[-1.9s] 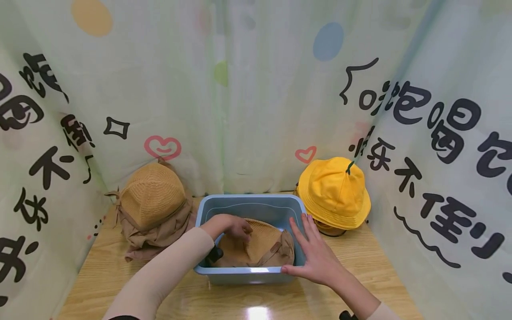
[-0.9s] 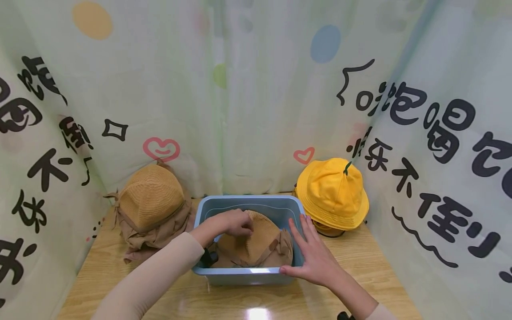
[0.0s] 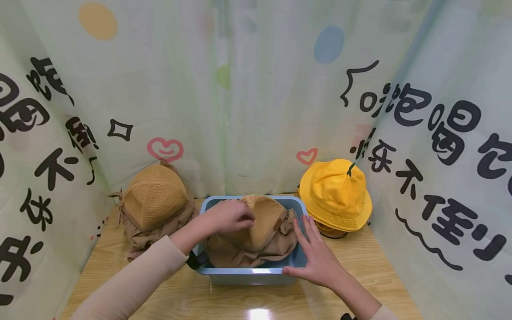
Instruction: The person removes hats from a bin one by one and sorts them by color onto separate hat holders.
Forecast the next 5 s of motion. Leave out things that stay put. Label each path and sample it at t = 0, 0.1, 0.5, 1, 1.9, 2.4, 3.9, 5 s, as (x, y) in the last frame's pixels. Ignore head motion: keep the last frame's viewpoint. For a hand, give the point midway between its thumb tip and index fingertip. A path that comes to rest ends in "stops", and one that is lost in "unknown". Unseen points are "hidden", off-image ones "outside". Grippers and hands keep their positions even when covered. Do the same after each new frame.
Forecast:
tan knit hat with brown brim: (252, 231) (253, 229) (255, 222) (253, 209) (233, 191) (224, 189) (203, 200) (201, 207)
left hand: (259, 223) (259, 221) (261, 211) (254, 197) (224, 170) (210, 165) (187, 174) (193, 169)
right hand: (294, 242) (295, 242) (295, 242) (293, 242) (295, 241) (294, 242) (231, 186) (211, 177)

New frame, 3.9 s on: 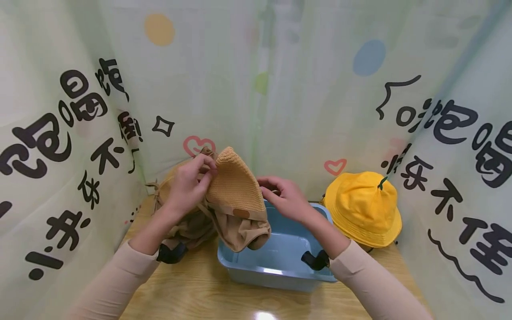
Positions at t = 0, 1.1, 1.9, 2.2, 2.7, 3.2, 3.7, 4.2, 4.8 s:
tan knit hat with brown brim: (236, 196) (233, 203) (226, 195) (223, 194) (214, 191) (210, 189) (205, 187) (199, 185) (193, 185)
left hand: (223, 170) (228, 167) (215, 160) (212, 157) (206, 154) (199, 151) (196, 150) (191, 151) (183, 150)
right hand: (262, 186) (244, 176) (253, 164) (254, 163) (252, 161) (249, 159) (244, 157) (239, 156) (230, 156)

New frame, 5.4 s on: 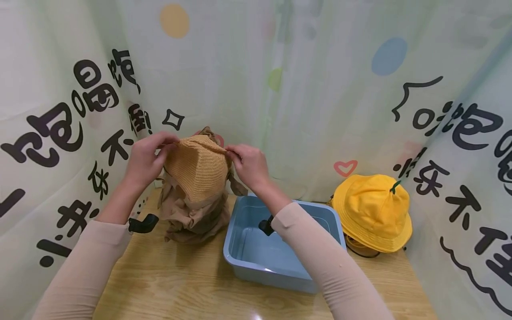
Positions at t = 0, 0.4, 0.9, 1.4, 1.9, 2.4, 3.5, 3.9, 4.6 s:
left hand: (185, 144) (186, 150) (183, 155) (181, 162) (207, 164) (210, 170) (197, 183) (206, 182) (199, 180)
right hand: (233, 151) (230, 151) (234, 149) (231, 160) (224, 164) (227, 167) (209, 173) (208, 171) (206, 176)

